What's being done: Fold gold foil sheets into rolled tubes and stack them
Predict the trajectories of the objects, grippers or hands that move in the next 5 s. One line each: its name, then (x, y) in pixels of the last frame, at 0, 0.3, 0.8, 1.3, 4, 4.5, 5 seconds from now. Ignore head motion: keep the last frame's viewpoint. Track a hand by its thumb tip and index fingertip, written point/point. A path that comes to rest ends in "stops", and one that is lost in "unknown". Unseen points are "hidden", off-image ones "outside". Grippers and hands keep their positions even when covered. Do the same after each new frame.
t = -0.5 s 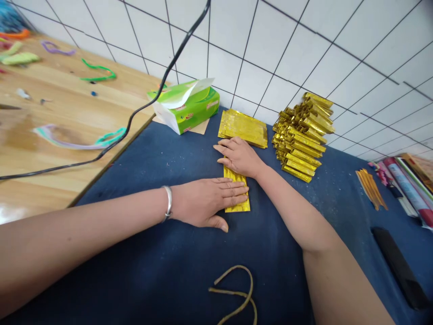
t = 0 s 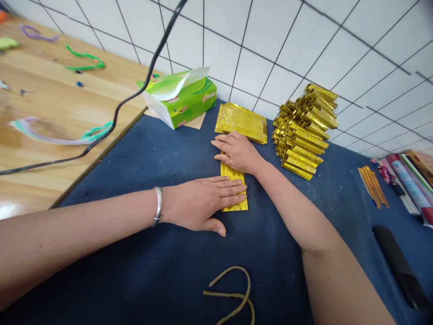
left hand: (228, 234)/(249, 198) (226, 234)/(249, 200) (226, 234)/(248, 201) (230, 187)/(233, 190) (224, 201)/(235, 202) (230, 203)/(232, 202) (231, 198)/(237, 202)
right hand: (217, 158)/(212, 143) (220, 151)/(217, 141) (245, 171)/(235, 164) (244, 179)/(234, 169) (251, 217)/(236, 173) unknown

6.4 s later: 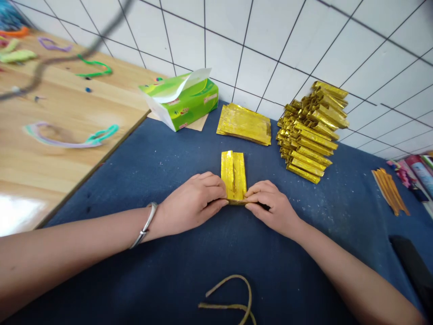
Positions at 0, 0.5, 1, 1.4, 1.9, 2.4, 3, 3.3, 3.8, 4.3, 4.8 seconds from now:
folded gold foil sheet: (233, 178) (234, 178) (233, 178) (233, 178) (234, 178) (234, 178) (235, 179) (235, 178) (235, 178) (234, 177) (221, 184)
left hand: (227, 202)/(229, 202) (227, 206)/(227, 204) (226, 200)/(225, 202) (224, 200)/(220, 201) (226, 199)/(220, 200) (225, 198)/(222, 199) (225, 214)/(235, 210) (223, 218)/(235, 213) (215, 228)/(238, 216) (217, 228)/(238, 218) (228, 223)/(240, 222)
right hand: (249, 205)/(244, 204) (249, 202)/(246, 203) (248, 200)/(247, 202) (246, 200)/(247, 202) (247, 201)/(248, 202) (247, 201)/(249, 197) (246, 201)/(249, 199) (248, 209)/(238, 202) (251, 222)/(236, 209) (253, 219)/(240, 208) (249, 205)/(243, 193)

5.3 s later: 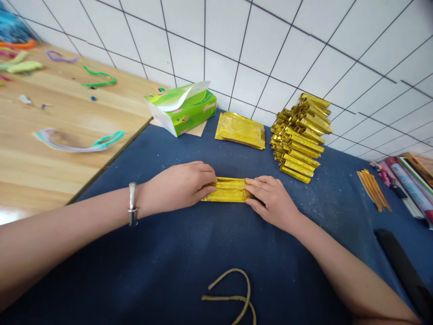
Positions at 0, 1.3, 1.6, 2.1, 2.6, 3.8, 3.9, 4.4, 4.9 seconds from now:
folded gold foil sheet: (226, 190) (243, 213) (244, 214) (245, 214) (246, 215) (237, 209) (237, 210) (237, 211) (236, 204)
left hand: (216, 189)/(216, 189) (234, 187)/(234, 188) (235, 191)/(233, 192) (228, 200)/(234, 202) (232, 204)/(242, 197) (228, 210)/(241, 193) (229, 211)/(242, 191) (225, 223)/(240, 198) (227, 219)/(240, 194)
right hand: (250, 200)/(244, 187) (252, 190)/(242, 182) (251, 190)/(241, 184) (250, 194)/(241, 186) (251, 192)/(243, 185) (249, 201)/(244, 187) (248, 202)/(244, 187) (249, 203)/(245, 187) (249, 198)/(244, 182)

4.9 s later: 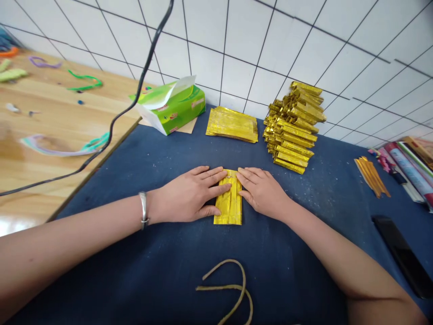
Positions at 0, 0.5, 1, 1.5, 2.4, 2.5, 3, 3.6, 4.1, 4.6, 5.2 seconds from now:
folded gold foil sheet: (229, 198) (228, 197) (226, 190) (225, 190) (226, 189) (226, 189) (227, 187) (227, 185) (227, 183) stops
left hand: (220, 213)/(232, 188) (219, 211)/(233, 192) (214, 201)/(230, 184) (214, 198)/(231, 184) (217, 200)/(230, 184) (217, 201)/(231, 184) (212, 208)/(225, 200) (216, 206)/(220, 205) (216, 204)/(220, 205) (217, 199)/(219, 199) (217, 200)/(218, 199)
right hand: (241, 191)/(237, 175) (246, 195)/(239, 179) (244, 206)/(233, 191) (243, 204)/(228, 197) (240, 208)/(234, 204) (240, 207)/(234, 204) (241, 206)/(235, 204) (239, 206)/(231, 202) (237, 206)/(230, 202) (239, 200)/(236, 201) (239, 200)/(239, 203)

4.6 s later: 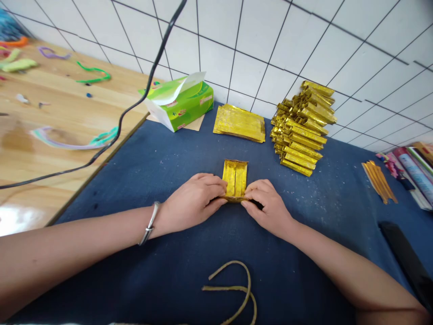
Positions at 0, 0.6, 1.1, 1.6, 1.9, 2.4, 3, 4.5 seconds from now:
right hand: (246, 201)/(244, 202) (246, 201)/(247, 204) (245, 200)/(246, 204) (245, 201)/(247, 204) (245, 201)/(247, 204) (244, 201)/(248, 204) (243, 201)/(249, 198) (244, 211)/(234, 205)

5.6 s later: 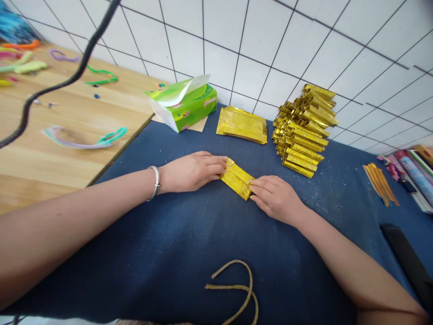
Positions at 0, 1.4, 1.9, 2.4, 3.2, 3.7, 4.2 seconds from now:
left hand: (217, 177)/(227, 178) (214, 188)/(221, 189) (212, 192)/(217, 193) (213, 190)/(219, 190) (213, 187)/(220, 188) (217, 183)/(219, 184) (217, 182)/(217, 185)
right hand: (255, 199)/(248, 191) (253, 206)/(250, 198) (254, 205)/(249, 197) (253, 207)/(250, 199) (254, 198)/(253, 201) (256, 195)/(256, 199) (255, 196)/(258, 200)

